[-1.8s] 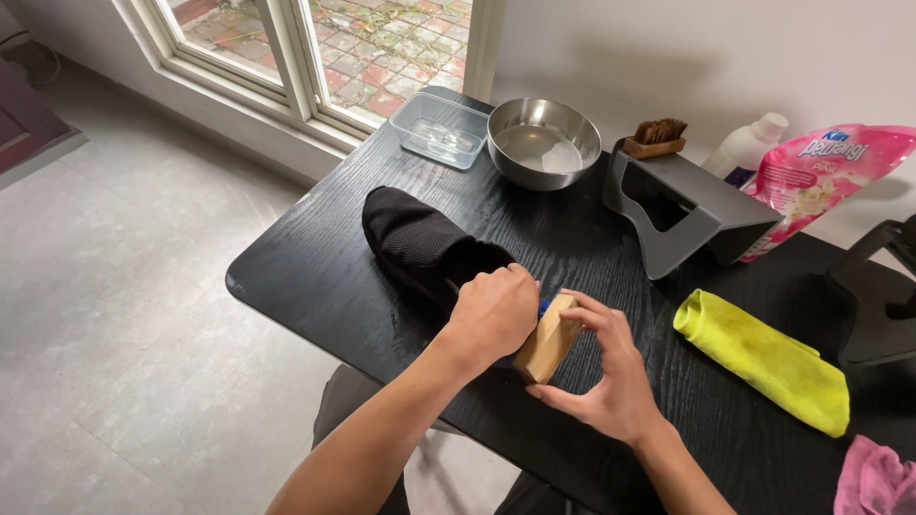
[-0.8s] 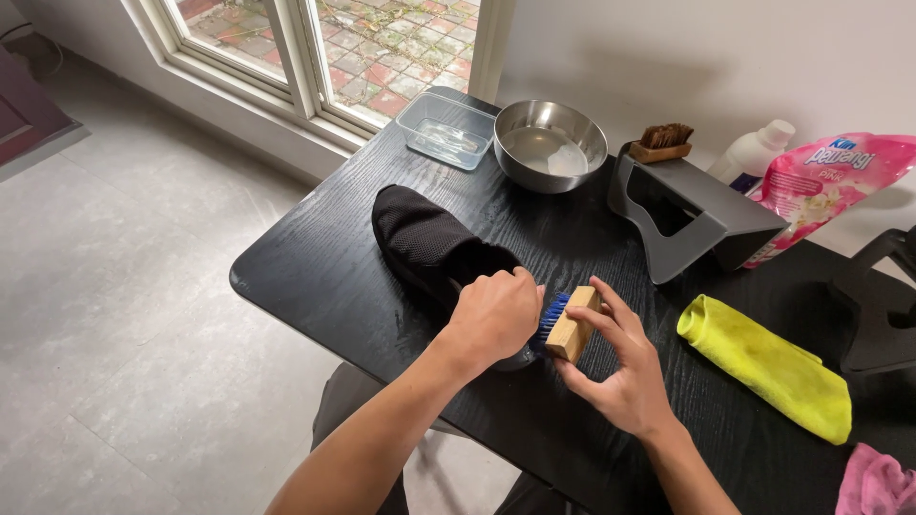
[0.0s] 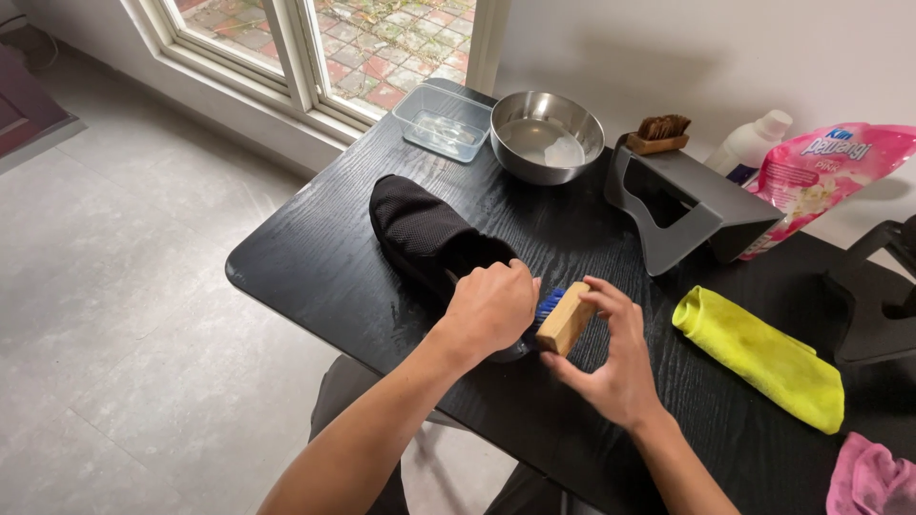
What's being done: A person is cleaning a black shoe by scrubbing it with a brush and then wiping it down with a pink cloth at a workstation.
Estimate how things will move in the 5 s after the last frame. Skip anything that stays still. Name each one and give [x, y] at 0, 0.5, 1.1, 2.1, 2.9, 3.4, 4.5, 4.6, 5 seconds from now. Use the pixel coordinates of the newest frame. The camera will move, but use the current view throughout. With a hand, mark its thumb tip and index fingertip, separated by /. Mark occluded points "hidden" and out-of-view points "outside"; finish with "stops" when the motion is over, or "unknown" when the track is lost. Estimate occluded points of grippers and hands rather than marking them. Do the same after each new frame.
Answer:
black slip-on shoe: [447, 256] [449, 257] [448, 257] [448, 257] [471, 257] [489, 266] [497, 283] stops
wooden brush with blue bristles: [561, 316] [548, 332] [547, 333] [550, 351] [554, 330] [540, 337] [556, 325] [554, 323] [530, 346]
left hand: [538, 279]/[514, 290] [537, 281]/[512, 292] [539, 281]/[513, 295] [536, 284]/[510, 295] [525, 312]/[500, 314] [514, 327]/[496, 324] [478, 329]/[498, 323] [483, 329]/[499, 321] [501, 326]/[496, 323]
right hand: [546, 357]/[580, 298] [525, 379]/[546, 323] [521, 382]/[544, 321] [533, 403]/[541, 349] [543, 376]/[557, 326] [529, 386]/[539, 333] [540, 371]/[557, 326] [538, 369]/[557, 324] [513, 398]/[532, 342]

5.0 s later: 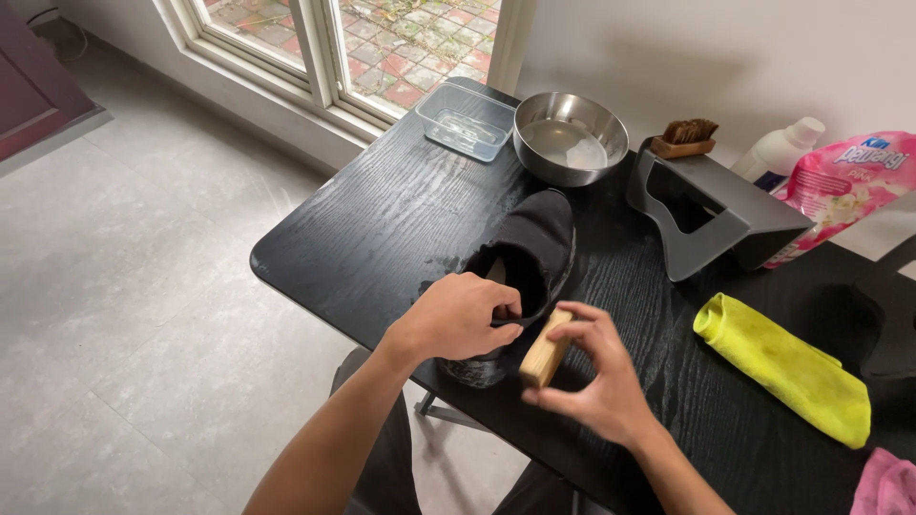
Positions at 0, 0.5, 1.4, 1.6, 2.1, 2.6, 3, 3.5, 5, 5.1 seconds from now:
wooden brush with blue bristles: [545, 346] [551, 344] [574, 319] [574, 316] [567, 322] [546, 348] [554, 340] [546, 350] [558, 330] [530, 358]
left hand: [517, 326]/[512, 322] [525, 322]/[514, 317] [512, 327]/[516, 326] [506, 334]/[503, 332] [515, 336]/[504, 328] [515, 337]/[504, 328] [515, 336]/[503, 330] [520, 334]/[511, 320] [510, 314]/[492, 324] [513, 314]/[494, 325]
right hand: [527, 397]/[547, 342] [532, 397]/[553, 339] [546, 361]/[579, 312] [545, 358]/[581, 311] [541, 365]/[572, 319] [532, 402]/[550, 345] [536, 395]/[556, 337] [529, 408]/[549, 347] [530, 376]/[563, 323] [509, 412]/[530, 352]

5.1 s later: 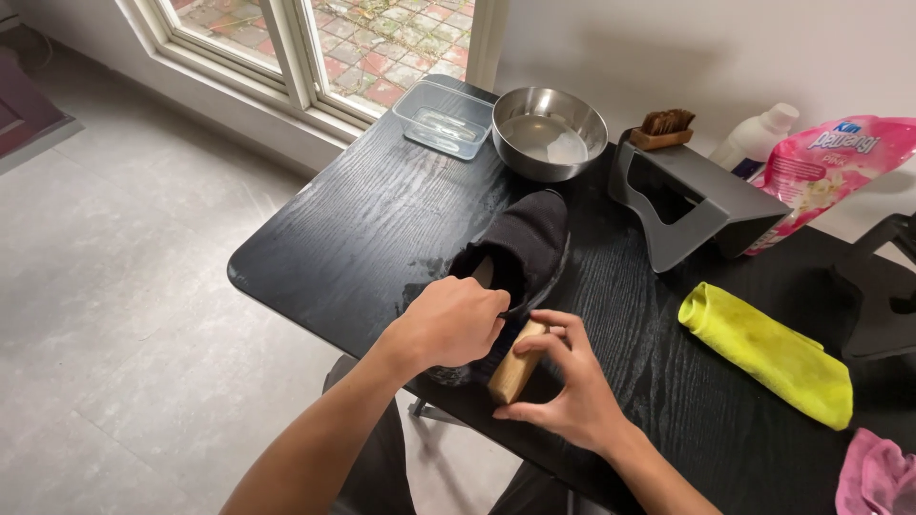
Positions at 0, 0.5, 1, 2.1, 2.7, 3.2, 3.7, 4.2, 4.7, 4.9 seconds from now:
black slip-on shoe: [505, 275] [506, 276] [504, 277] [507, 283] [506, 287] [508, 296] [505, 300] stops
wooden brush with blue bristles: [517, 359] [563, 315] [537, 333] [573, 309] [593, 301] [614, 294] [629, 288] [618, 296] [637, 284] [623, 301]
left hand: [498, 316]/[480, 327] [492, 321]/[490, 317] [493, 324]/[492, 319] [492, 333]/[492, 330] [487, 333]/[481, 333] [482, 344]/[472, 338] [469, 331]/[448, 327] [462, 327]/[445, 318] [456, 352]/[452, 322] [455, 351]/[453, 324]
right hand: [498, 415]/[517, 353] [534, 360]/[574, 309] [515, 384]/[549, 328] [543, 353]/[592, 308] [562, 343]/[612, 299] [591, 336]/[637, 281] [607, 330]/[650, 276] [597, 345]/[639, 292] [614, 329]/[663, 288] [616, 346]/[653, 302]

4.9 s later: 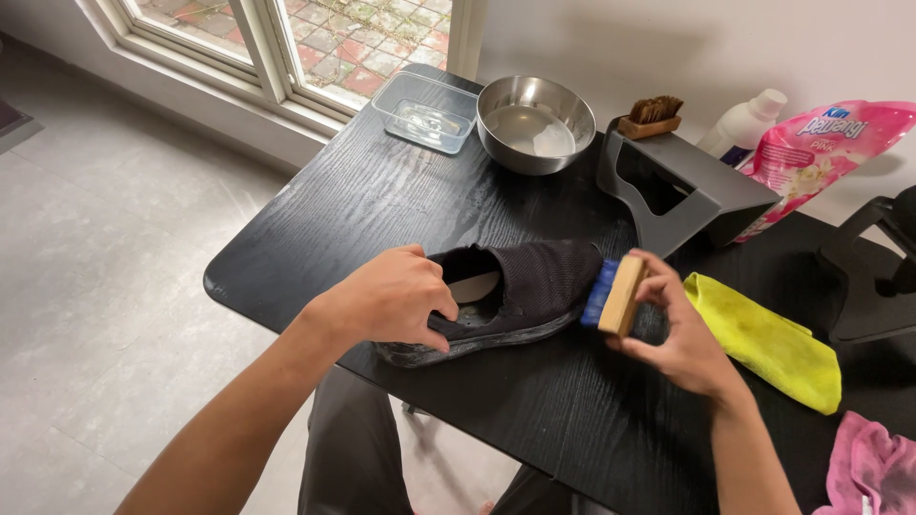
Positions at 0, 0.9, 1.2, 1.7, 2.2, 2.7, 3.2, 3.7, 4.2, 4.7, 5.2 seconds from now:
black slip-on shoe: [490, 299] [493, 303] [493, 302] [492, 299] [490, 295] [491, 291] [489, 291] [491, 295] [488, 291] [487, 280] [497, 280]
wooden brush with blue bristles: [615, 295] [657, 271] [652, 272] [629, 282] [606, 297] [624, 277] [600, 291] [609, 288] [607, 286] [603, 284] [577, 299]
left hand: [447, 355]/[445, 327] [438, 357]/[436, 329] [439, 357]/[434, 327] [444, 354]/[439, 328] [448, 351]/[438, 329] [450, 349]/[429, 331] [452, 349]/[432, 332] [451, 347]/[435, 333] [452, 343]/[428, 329] [456, 319]/[434, 320] [477, 309]/[457, 318]
right hand: [610, 341]/[646, 296] [632, 315]/[687, 288] [628, 316]/[684, 292] [619, 330]/[666, 304] [595, 354]/[640, 326] [596, 322]/[651, 316] [582, 338]/[628, 323] [591, 336]/[635, 320] [586, 331]/[636, 319] [573, 324]/[634, 317] [548, 345]/[610, 330]

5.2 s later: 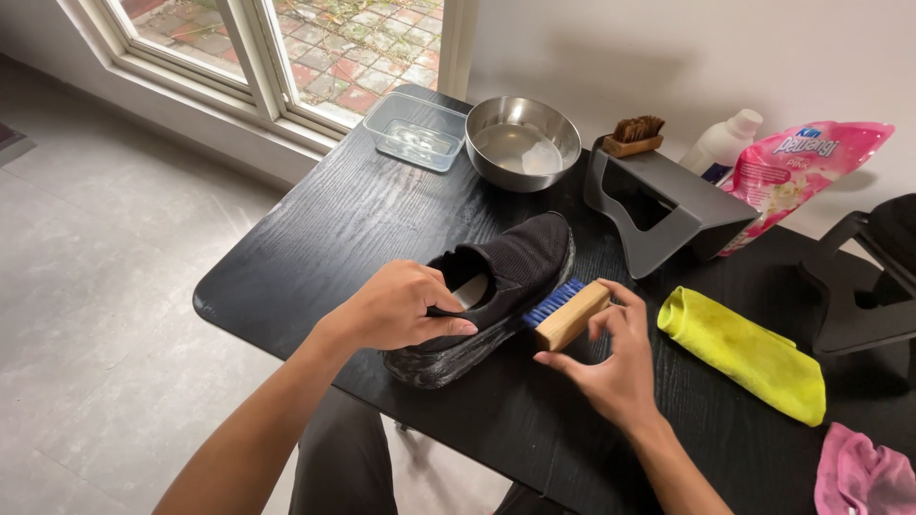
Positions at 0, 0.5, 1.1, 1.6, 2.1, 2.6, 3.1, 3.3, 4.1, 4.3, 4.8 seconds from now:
black slip-on shoe: [488, 295] [495, 292] [482, 277] [489, 283] [499, 299] [481, 303] [475, 295] [481, 295] [487, 293] [484, 290] [492, 296]
wooden brush with blue bristles: [567, 313] [528, 337] [536, 330] [521, 361] [572, 316] [618, 295] [569, 311] [591, 298] [524, 337] [565, 305] [558, 313]
left hand: [469, 323]/[449, 333] [491, 332]/[444, 336] [505, 313]/[474, 328] [507, 324]/[477, 337] [484, 348]/[460, 354] [432, 342]/[413, 329] [441, 334]/[415, 332] [455, 329]/[420, 332] [478, 325]/[438, 339] [481, 315]/[440, 331] [488, 322]/[443, 342]
right hand: [540, 359]/[600, 343] [505, 388]/[558, 364] [520, 376]/[573, 347] [512, 420]/[557, 377] [551, 362]/[606, 342] [595, 340]/[649, 325] [545, 357]/[599, 345] [560, 335]/[621, 332] [508, 374]/[566, 358] [537, 338]/[597, 338] [534, 354]/[595, 345]

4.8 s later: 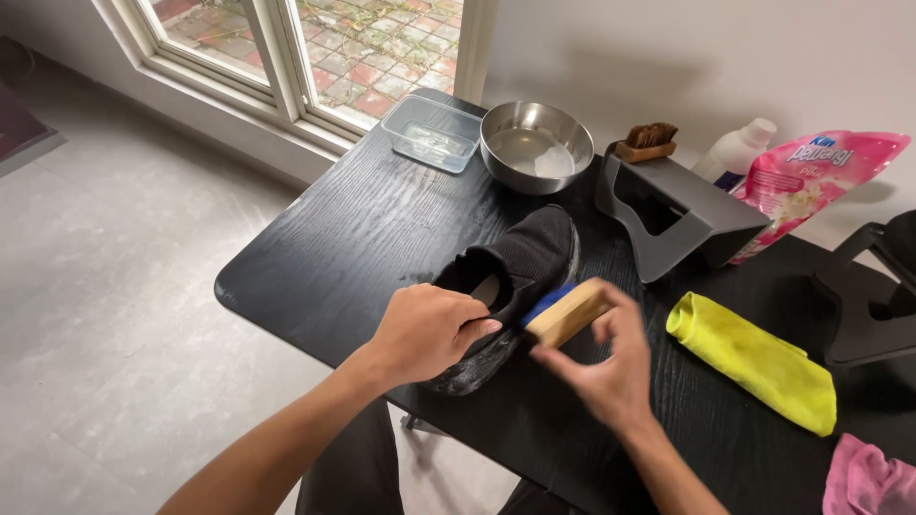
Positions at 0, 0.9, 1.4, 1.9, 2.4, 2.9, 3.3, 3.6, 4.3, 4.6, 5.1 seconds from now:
black slip-on shoe: [499, 293] [500, 293] [511, 318] [508, 327] stops
wooden brush with blue bristles: [564, 312] [531, 339] [620, 305] [638, 305] [641, 310] [642, 310] [648, 310] [649, 306] [628, 318] [629, 316] [695, 289]
left hand: [494, 318]/[450, 336] [490, 326]/[475, 336] [480, 358]/[454, 356] [472, 363]/[451, 355] [472, 372]/[451, 347] [475, 376]/[441, 343] [478, 368]/[439, 343] [480, 364]/[440, 342] [476, 350]/[437, 344] [473, 346]/[433, 344] [466, 357]/[419, 342]
right hand: [540, 351]/[600, 344] [515, 379]/[580, 361] [612, 351]/[662, 329] [637, 352]/[683, 326] [642, 359]/[688, 334] [634, 357]/[688, 337] [630, 353]/[690, 340] [626, 345]/[687, 340] [604, 361]/[666, 349] [602, 358]/[665, 346] [672, 317]/[723, 329]

